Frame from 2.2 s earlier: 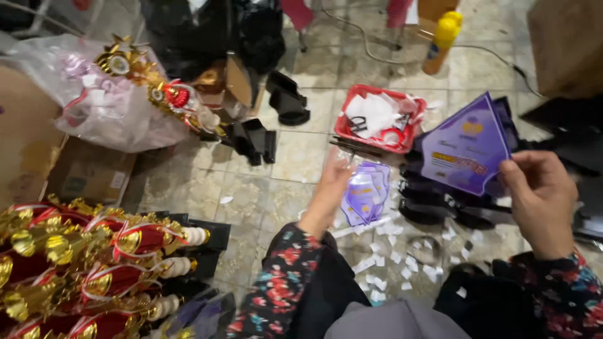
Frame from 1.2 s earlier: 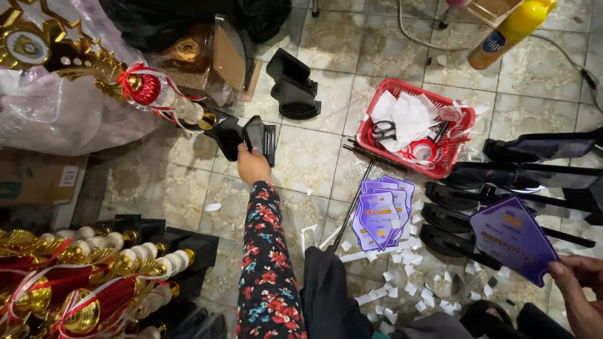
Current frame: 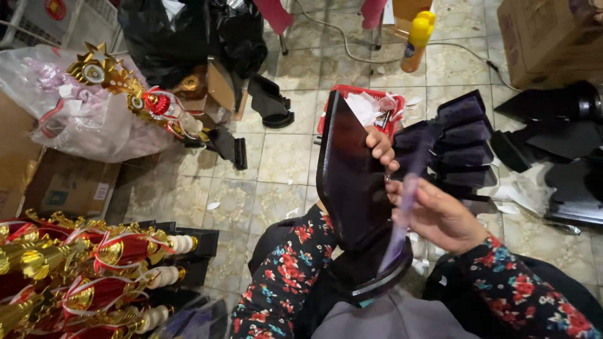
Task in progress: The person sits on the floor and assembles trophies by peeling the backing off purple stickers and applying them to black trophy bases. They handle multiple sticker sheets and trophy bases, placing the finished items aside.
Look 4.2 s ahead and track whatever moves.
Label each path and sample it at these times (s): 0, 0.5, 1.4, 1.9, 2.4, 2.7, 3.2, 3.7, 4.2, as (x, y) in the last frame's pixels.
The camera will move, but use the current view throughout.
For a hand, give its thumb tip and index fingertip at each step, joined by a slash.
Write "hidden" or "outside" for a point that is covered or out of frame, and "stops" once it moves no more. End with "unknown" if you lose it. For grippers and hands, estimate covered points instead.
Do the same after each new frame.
purple printed sticker: (405, 207) (427, 159) (414, 151) (416, 149) (411, 149) (409, 148) (409, 148) (407, 149) (403, 149)
black trophy base: (358, 193) (389, 158) (406, 164) (408, 164) (407, 162) (407, 161) (404, 161) (401, 161) (397, 161)
left hand: (366, 138)/(369, 144) (364, 124)/(391, 126) (368, 165)/(387, 162) (370, 165)/(388, 163) (368, 165)/(391, 162) (369, 166)/(389, 166) (368, 166)/(388, 166) (387, 186)/(387, 164) (386, 189)/(384, 164)
right hand: (420, 193)/(412, 191) (440, 168)/(417, 159) (455, 154)/(454, 163) (457, 152)/(457, 159) (451, 151)/(453, 156) (449, 151)/(449, 157) (447, 151)/(450, 155) (443, 152)/(447, 157) (437, 151)/(445, 160)

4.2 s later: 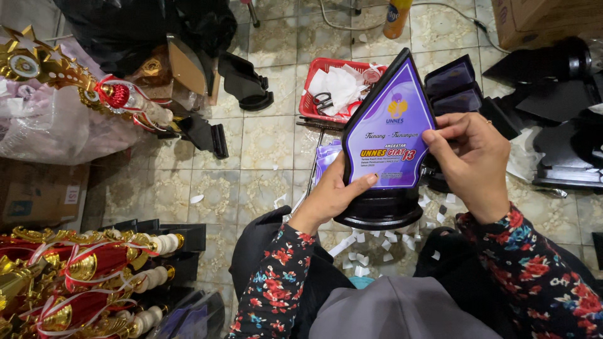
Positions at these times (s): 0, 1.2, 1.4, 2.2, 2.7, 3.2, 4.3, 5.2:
purple printed sticker: (391, 130) (398, 148) (426, 186) hidden hidden hidden hidden hidden
black trophy base: (385, 149) (392, 164) (415, 196) (444, 210) (455, 205) (456, 204) (476, 202) (476, 202)
purple sticker with white back: hidden hidden (345, 164) (345, 164) (345, 164) (345, 164) (329, 165) (325, 138)
left hand: (374, 176)/(371, 147) (377, 191)/(378, 165) (390, 216)/(395, 188) (362, 182)/(367, 159) (357, 181)/(359, 160) (346, 174)/(347, 156) (281, 182)/(286, 169) (330, 163)/(316, 151)
right hand: (428, 130)/(437, 140) (425, 157)/(413, 136) (456, 152)/(435, 143) (461, 217)/(462, 206) (478, 207)/(473, 195) (475, 212)/(475, 192) (342, 185)/(356, 169) (359, 156)/(348, 148)

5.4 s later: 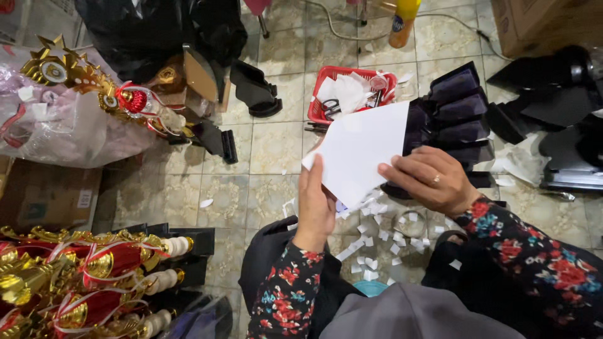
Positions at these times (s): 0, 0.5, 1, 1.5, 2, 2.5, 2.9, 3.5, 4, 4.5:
purple sticker with white back: (358, 151) (343, 146) (360, 169) (363, 178) (391, 180) (402, 170) (400, 153) (392, 161) (381, 161) (361, 145)
left hand: (316, 156)/(323, 145) (315, 161)/(313, 147) (360, 183)/(355, 168) (368, 184)/(364, 164) (380, 178)/(377, 156) (387, 176)/(381, 148) (389, 169)/(382, 140) (380, 180)/(376, 148) (366, 167)/(365, 159) (338, 144)/(332, 138)
right hand: (397, 177)/(383, 170) (401, 168)/(401, 157) (387, 172)/(390, 151) (382, 173)/(384, 156) (402, 176)/(404, 158) (405, 174)/(407, 151) (407, 166)/(409, 152) (402, 163)/(405, 161) (414, 164)/(420, 157) (422, 165)/(421, 161)

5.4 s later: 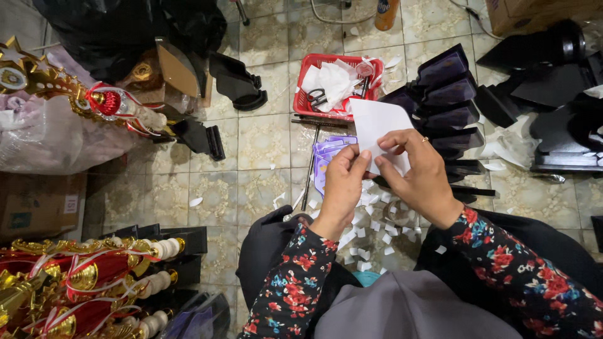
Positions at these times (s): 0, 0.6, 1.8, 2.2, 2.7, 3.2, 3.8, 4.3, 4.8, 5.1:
purple sticker with white back: (382, 132) (388, 129) (398, 129) (387, 132) (378, 131) (397, 107) (410, 96) (410, 94) (398, 99) (404, 104)
left hand: (367, 151)/(375, 147) (371, 150)/(378, 145) (378, 157)/(383, 151) (365, 157)/(361, 141) (331, 150)/(325, 133) (366, 156)/(367, 152) (371, 156)/(369, 151) stops
right hand: (378, 156)/(386, 149) (379, 152)/(390, 144) (394, 153)/(397, 157) (380, 166)/(390, 144) (370, 197)/(374, 192) (375, 158)/(385, 147) (381, 160)/(387, 149) (381, 159)/(388, 152) (386, 149)/(391, 149) (388, 151)/(393, 154)

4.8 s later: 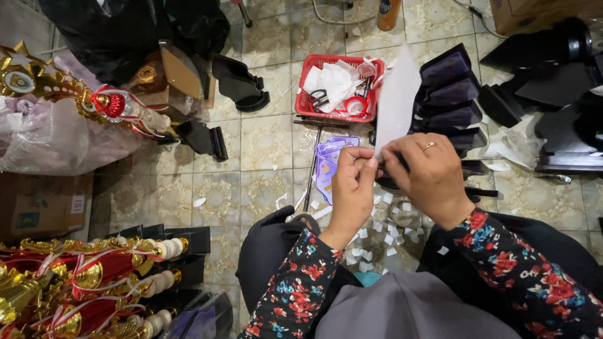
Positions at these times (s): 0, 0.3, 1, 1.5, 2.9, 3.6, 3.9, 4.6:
purple sticker with white back: (398, 99) (403, 104) (388, 111) (327, 125) (351, 121) (357, 136) stops
left hand: (371, 161)/(371, 156) (371, 161)/(371, 154) (364, 158)/(361, 151) (331, 141)/(315, 132) (361, 149)/(361, 157) (362, 156)/(362, 161) stops
right hand: (385, 149)/(390, 149) (387, 152)/(393, 155) (369, 171)/(372, 169) (373, 183)/(379, 180) (386, 163)/(383, 151) (374, 177)/(372, 169) (377, 179)/(376, 174) (375, 176)/(375, 175)

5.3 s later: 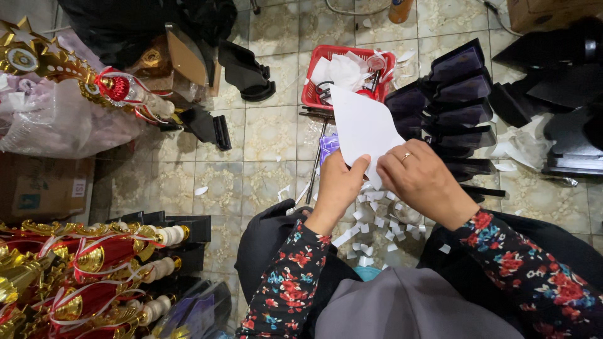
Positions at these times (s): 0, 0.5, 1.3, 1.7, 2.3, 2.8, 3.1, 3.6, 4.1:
purple sticker with white back: (366, 132) (356, 131) (354, 124) (351, 120) (379, 106) (384, 110) (389, 108) (381, 113) (388, 125)
left hand: (365, 156)/(363, 162) (362, 151)/(361, 158) (367, 149)/(364, 151) (349, 145)/(345, 145) (379, 149)/(376, 155) (383, 150)/(377, 149) (381, 150)/(373, 152) (378, 147)/(370, 151) (377, 160)/(369, 155)
right hand: (379, 164)/(385, 165) (381, 167)/(387, 161) (392, 160)/(397, 153) (414, 143)/(414, 133) (405, 147)/(443, 114) (389, 158)/(397, 146) (391, 159)/(394, 149) (394, 149)/(398, 146) (390, 156)/(395, 157)

